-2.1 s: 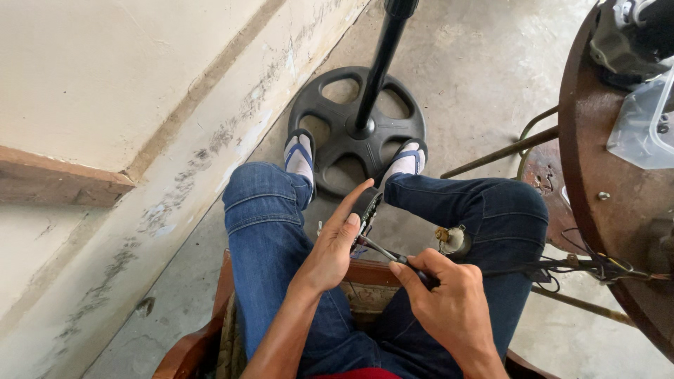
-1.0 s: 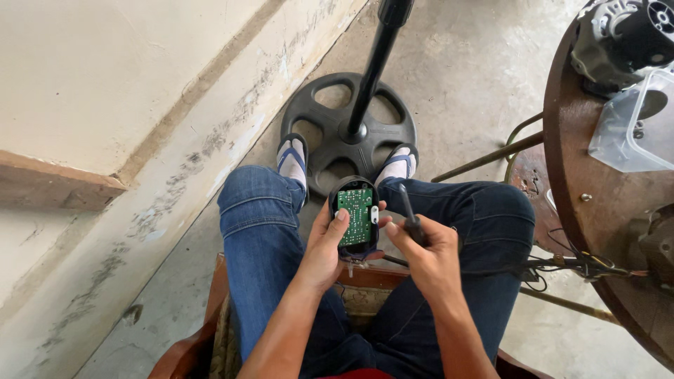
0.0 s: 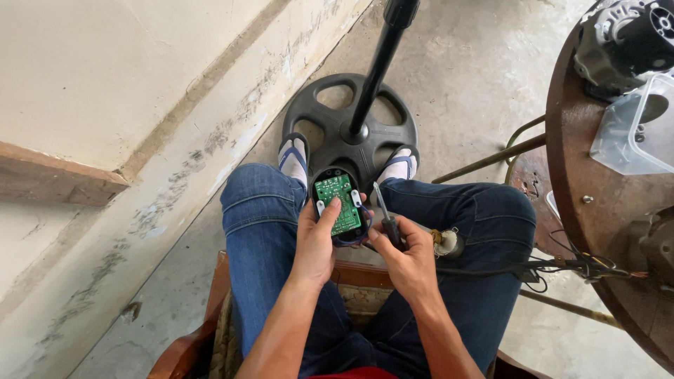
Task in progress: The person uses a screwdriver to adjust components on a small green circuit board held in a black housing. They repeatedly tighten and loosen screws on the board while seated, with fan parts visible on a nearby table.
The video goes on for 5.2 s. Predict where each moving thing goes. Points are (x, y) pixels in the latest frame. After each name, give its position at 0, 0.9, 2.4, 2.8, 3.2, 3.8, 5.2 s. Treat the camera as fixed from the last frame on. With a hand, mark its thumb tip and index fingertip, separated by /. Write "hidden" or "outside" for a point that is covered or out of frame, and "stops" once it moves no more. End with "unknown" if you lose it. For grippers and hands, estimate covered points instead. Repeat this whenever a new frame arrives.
black-handled screwdriver: (388, 219) (381, 225) hidden (339, 258) (343, 252) (355, 248) (437, 223)
green circuit board in black housing: (339, 206) (328, 197) (335, 204) (292, 193) (250, 192) (225, 196) (313, 201)
black cable with colored wires: (474, 272) (474, 272) (445, 271) (437, 267) (431, 265) (430, 262) (406, 262)
left hand: (336, 199)/(347, 190) (319, 196)/(334, 179) (310, 201)/(352, 188) (267, 193)/(298, 168) (229, 194)/(250, 165) (209, 197)/(224, 166) (314, 202)/(324, 184)
right hand: (372, 231)/(372, 231) (356, 246)/(361, 231) (341, 245)/(338, 226) (320, 274)/(317, 251) (329, 270)/(331, 254) (349, 267)/(356, 269) (421, 227)/(411, 232)

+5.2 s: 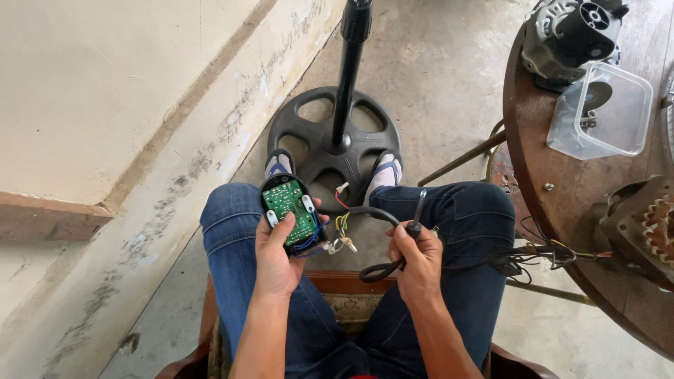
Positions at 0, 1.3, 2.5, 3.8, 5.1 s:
black-handled screwdriver: (415, 224) (424, 242) (471, 269) (560, 321) (544, 341)
green circuit board in black housing: (291, 214) (285, 205) (374, 227) hidden (434, 245)
black cable with colored wires: (388, 265) (398, 254) (431, 263) (492, 293) (475, 310)
small metal screw: (548, 186) (548, 186) (548, 186) hidden (640, 125)
left hand: (291, 215)/(300, 197) (273, 211)/(284, 194) (344, 222)/(344, 201) (525, 192)/(537, 180) (614, 132)/(627, 124)
right hand: (400, 229)/(391, 236) (397, 256)/(401, 262) (436, 277)/(444, 291) (526, 332)/(509, 329) (503, 349)/(499, 345)

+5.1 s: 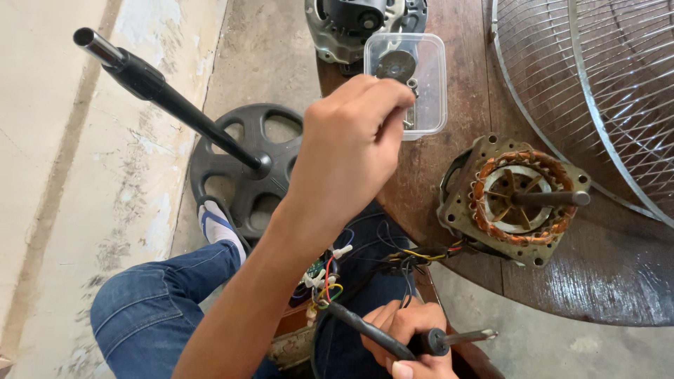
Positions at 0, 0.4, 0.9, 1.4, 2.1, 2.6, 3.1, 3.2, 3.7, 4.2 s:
black-handled screwdriver: (447, 340) (452, 338) (459, 329) outside outside (365, 333) (392, 322) (386, 326) (545, 364) (538, 348)
green circuit board in black housing: (314, 274) (311, 272) (306, 271) (320, 266) (314, 285) (310, 299) (284, 326) (284, 328) (293, 323) (293, 355)
black cable with colored wires: (371, 331) (374, 329) (387, 318) (344, 364) outside (334, 336) (351, 282) stops
small round silver motor: hidden hidden hidden hidden (330, 236) (319, 247) (286, 261) (288, 262) (304, 265) (325, 297)
left hand: (408, 104)/(412, 92) (401, 102)/(417, 104) (280, 189)/(283, 176) (302, 237)/(336, 251) (307, 239)/(330, 233) (301, 251)/(318, 235) (263, 288)/(281, 238) (267, 293)/(283, 240) (293, 273)/(305, 246) (325, 320)/(326, 289)
right hand: (400, 368)/(405, 359) (405, 366)/(406, 357) (419, 359)/(414, 351) outside outside (351, 361)/(369, 358) (374, 338)/(382, 320) (362, 336)/(368, 318) (496, 302)/(481, 308) (496, 298)/(471, 291)

